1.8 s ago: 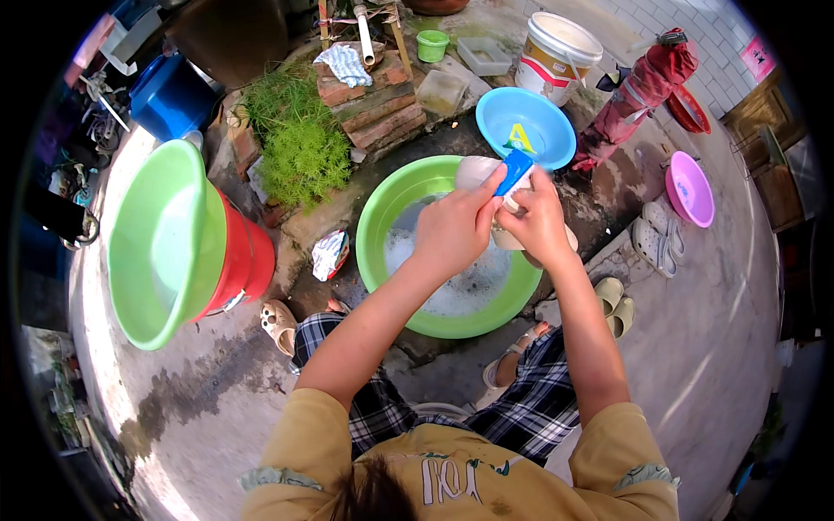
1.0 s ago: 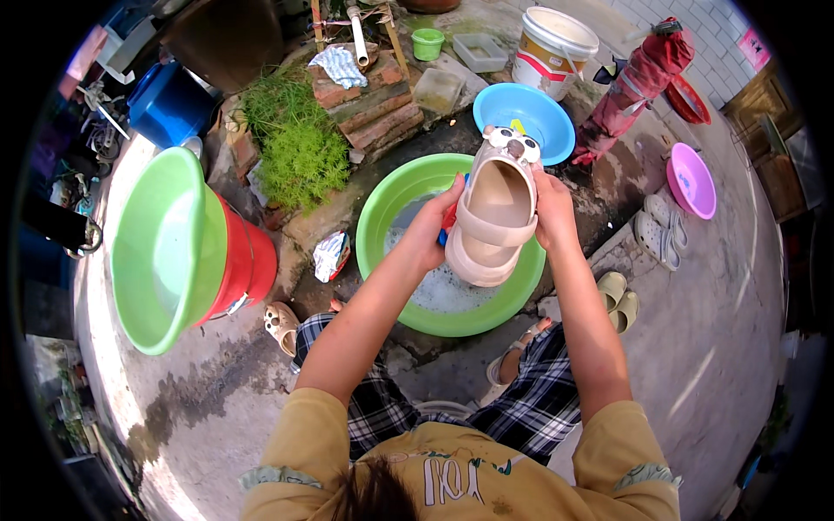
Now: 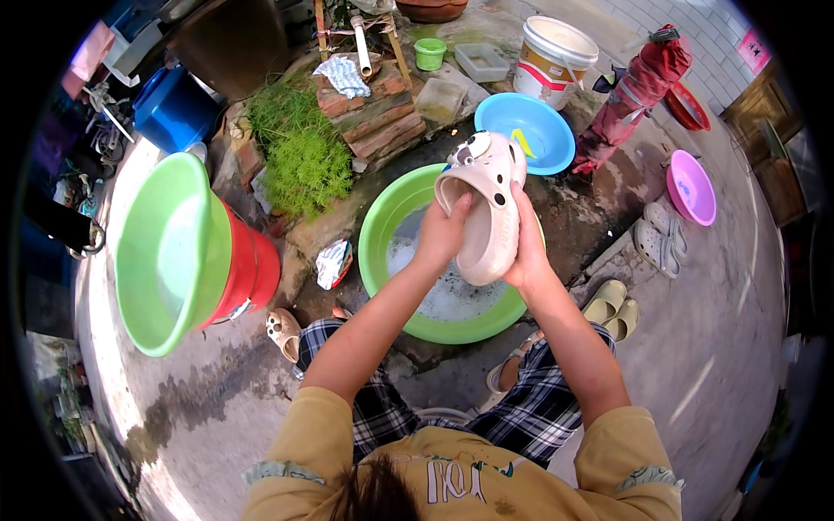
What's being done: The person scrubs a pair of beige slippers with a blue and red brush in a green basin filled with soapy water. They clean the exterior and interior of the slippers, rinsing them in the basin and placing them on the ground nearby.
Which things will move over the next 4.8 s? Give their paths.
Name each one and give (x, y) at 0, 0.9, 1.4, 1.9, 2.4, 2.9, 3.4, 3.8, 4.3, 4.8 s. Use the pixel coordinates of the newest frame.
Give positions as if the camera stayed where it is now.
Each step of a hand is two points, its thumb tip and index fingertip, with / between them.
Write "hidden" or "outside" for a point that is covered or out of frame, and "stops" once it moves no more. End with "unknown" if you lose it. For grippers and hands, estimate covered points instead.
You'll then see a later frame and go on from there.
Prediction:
beige clog slipper with cartoon face: (487, 206) (499, 182) (477, 212) (476, 207) (484, 196) (471, 199) (472, 201) (473, 199) (489, 187) (489, 184)
blue and red scrub brush: (467, 195) (488, 196) (484, 191) (479, 186) (474, 180) hidden hidden hidden (468, 184) (478, 183)
left hand: (468, 195)/(463, 190) (469, 221)/(467, 208) (466, 226)/(460, 203) (458, 218)/(451, 211) (471, 224)/(467, 206) (459, 214)/(452, 189) (463, 210)/(455, 183) (465, 218)/(456, 190) (459, 224)/(454, 196) (473, 226)/(468, 195)
right hand: (518, 185)/(484, 184) (532, 180)/(498, 173) (507, 198)/(475, 196) (507, 196)/(476, 193) (520, 187)/(490, 179) (508, 199)/(479, 191) (500, 206)/(476, 199) (509, 200)/(482, 194) (526, 194)/(495, 186) (522, 189)/(494, 183)

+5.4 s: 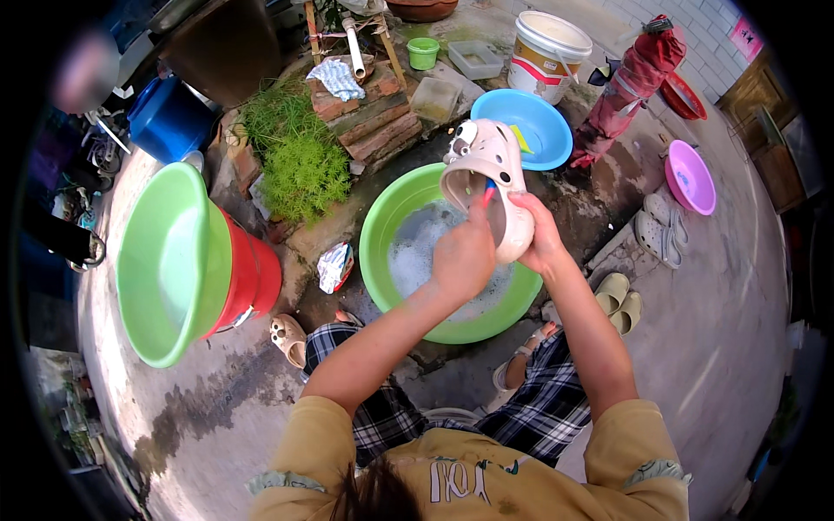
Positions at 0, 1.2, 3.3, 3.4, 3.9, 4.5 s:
beige clog slipper with cartoon face: (491, 182) (502, 169) (504, 179) (510, 176) (517, 166) (542, 158)
blue and red scrub brush: (489, 193) (502, 196) (478, 207) (482, 214) (477, 187) (469, 187)
left hand: (486, 223)/(477, 198) (487, 230)/(482, 197) (470, 237)/(472, 211) (476, 246)/(479, 219) (476, 222)/(488, 212) (465, 209)/(455, 187)
right hand: (515, 196)/(494, 190) (503, 217)/(496, 180) (512, 186)/(506, 167) (522, 180)/(515, 164) (535, 176)/(522, 157) (569, 160)/(547, 151)

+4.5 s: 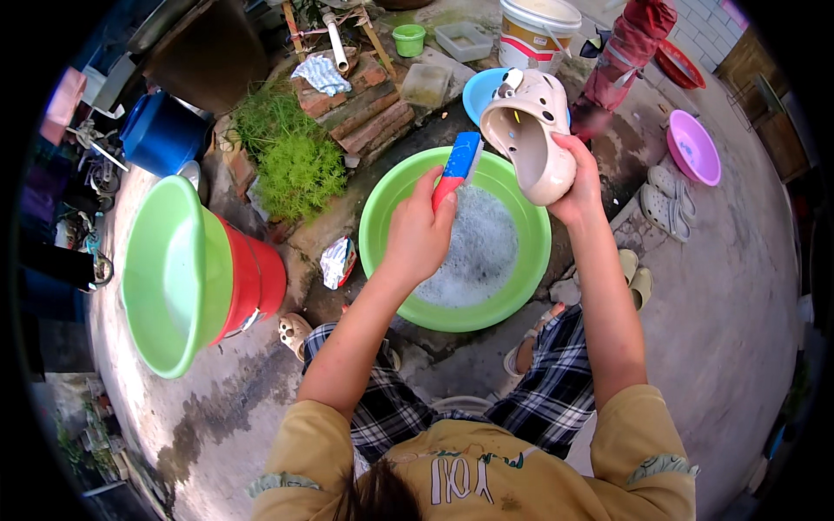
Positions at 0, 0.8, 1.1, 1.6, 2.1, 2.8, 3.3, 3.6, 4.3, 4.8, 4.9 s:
beige clog slipper with cartoon face: (530, 134) (533, 141) (518, 146) (515, 145) (492, 160) (497, 163) (508, 147) (499, 146) (497, 137) (504, 148) (512, 147)
blue and red scrub brush: (455, 172) (493, 177) (471, 170) (463, 150) (477, 179) (487, 182) (467, 143) (451, 148) (442, 150) (430, 137) (457, 137)
left hand: (451, 195)/(441, 173) (475, 212)/(476, 175) (459, 204)/(456, 164) (437, 182)/(443, 150) (467, 177)/(477, 188) (480, 203)/(480, 179) (465, 184)/(461, 146) (459, 183)/(451, 151) (449, 178)/(439, 149) (438, 170)/(427, 134) (452, 181)/(445, 142)
right hand: (559, 134)/(536, 127) (558, 142)/(534, 131) (537, 146)/(515, 136) (530, 149)/(516, 133) (505, 162)/(491, 159) (498, 187)/(499, 165) (492, 195)/(528, 136) (489, 199)/(526, 134) (488, 203)/(518, 132) (501, 175)/(509, 144) (503, 175)/(513, 144)

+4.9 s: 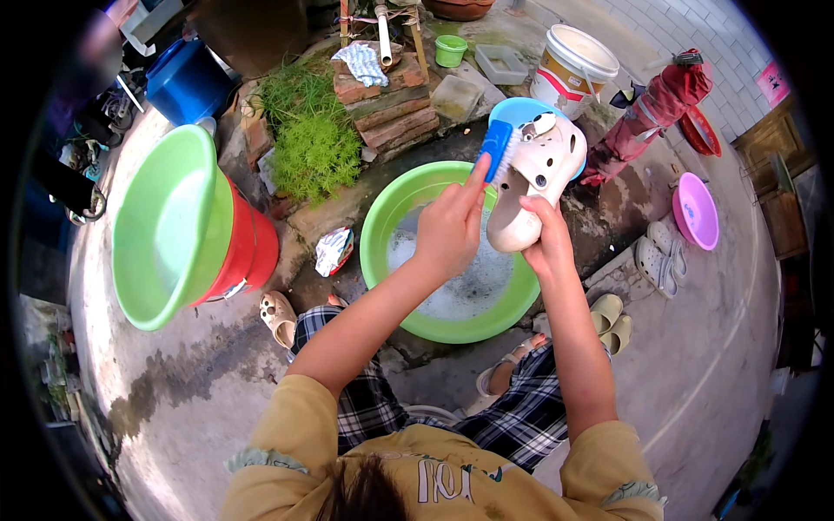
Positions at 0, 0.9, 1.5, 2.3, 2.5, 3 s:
beige clog slipper with cartoon face: (536, 177) (528, 181) (527, 177) (512, 203) (524, 204) (505, 198)
blue and red scrub brush: (491, 156) (474, 152) (478, 157) (486, 147) (487, 180) (501, 206)
left hand: (476, 196)/(479, 158) (462, 186)/(468, 149) (467, 187)/(473, 155) (478, 184)/(483, 150) (477, 213)/(484, 181) (480, 215)/(497, 198)
right hand: (524, 202)/(536, 174) (524, 219)/(531, 182) (526, 215)/(527, 180) (520, 233)/(503, 207) (537, 206)/(533, 193) (523, 223)/(530, 177)

